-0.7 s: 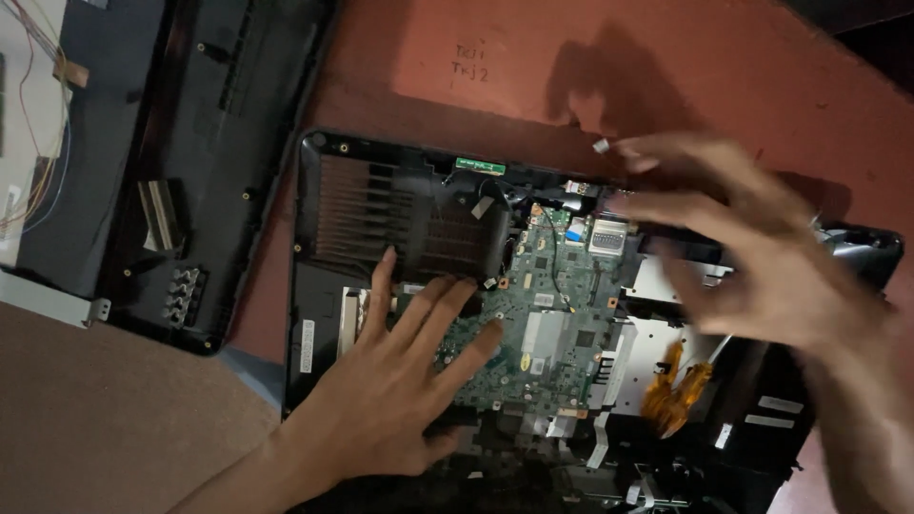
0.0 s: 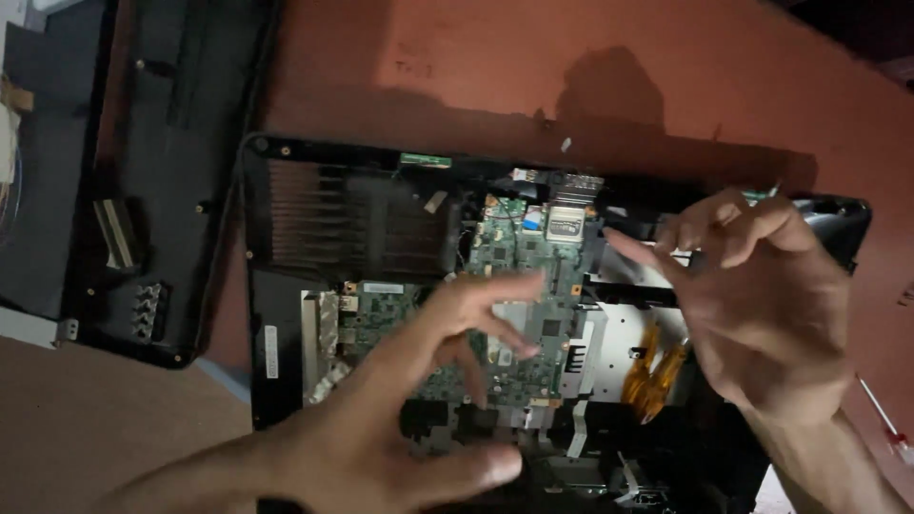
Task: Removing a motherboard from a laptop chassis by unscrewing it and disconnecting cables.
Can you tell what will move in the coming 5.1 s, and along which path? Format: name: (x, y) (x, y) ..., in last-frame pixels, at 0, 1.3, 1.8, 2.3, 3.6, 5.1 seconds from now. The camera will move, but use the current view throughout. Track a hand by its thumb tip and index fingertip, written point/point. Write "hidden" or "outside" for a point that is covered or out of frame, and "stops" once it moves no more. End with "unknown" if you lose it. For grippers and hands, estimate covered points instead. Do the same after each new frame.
left hand: (518, 444)/(539, 290) (541, 393)/(534, 222) (540, 397)/(548, 237) (506, 374)/(529, 227) (545, 190)/(563, 155) (491, 229)/(508, 190)
right hand: (742, 280)/(721, 262) (695, 343)/(681, 289) (677, 329)/(677, 284) (698, 329)/(685, 284) (597, 268)/(610, 245) (585, 244)/(606, 220)

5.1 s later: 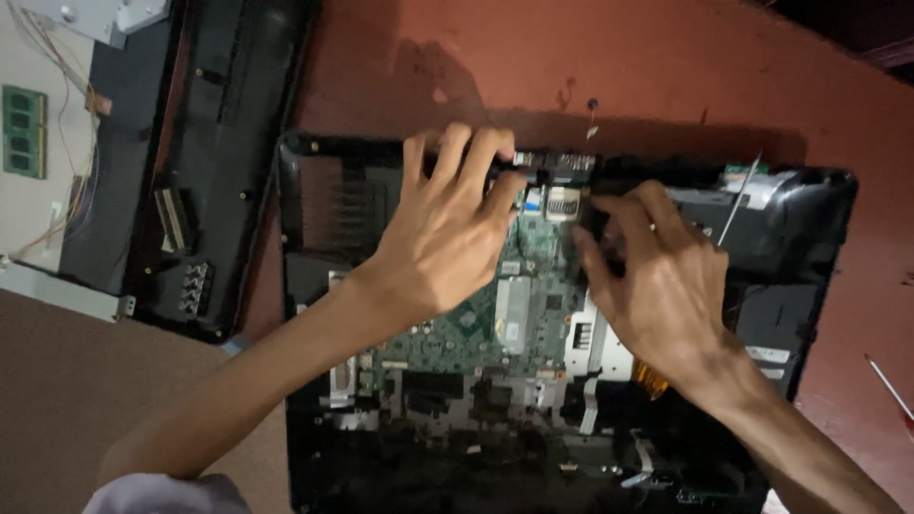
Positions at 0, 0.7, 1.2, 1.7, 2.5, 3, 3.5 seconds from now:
orange-handled screwdriver: (657, 380) (657, 380) (657, 380) (698, 342) (834, 376) (846, 411) hidden
left hand: (494, 217)/(507, 180) (504, 210)/(505, 184) (558, 193)/(551, 162) (578, 199)/(578, 154) (563, 206)/(597, 163) (316, 210)/(245, 123) (228, 349)/(157, 233)
right hand: (580, 224)/(597, 202) (649, 179)/(660, 147) (608, 182)/(610, 164) (689, 306)/(712, 285) (836, 347)/(863, 328) (834, 269)/(857, 233) outside

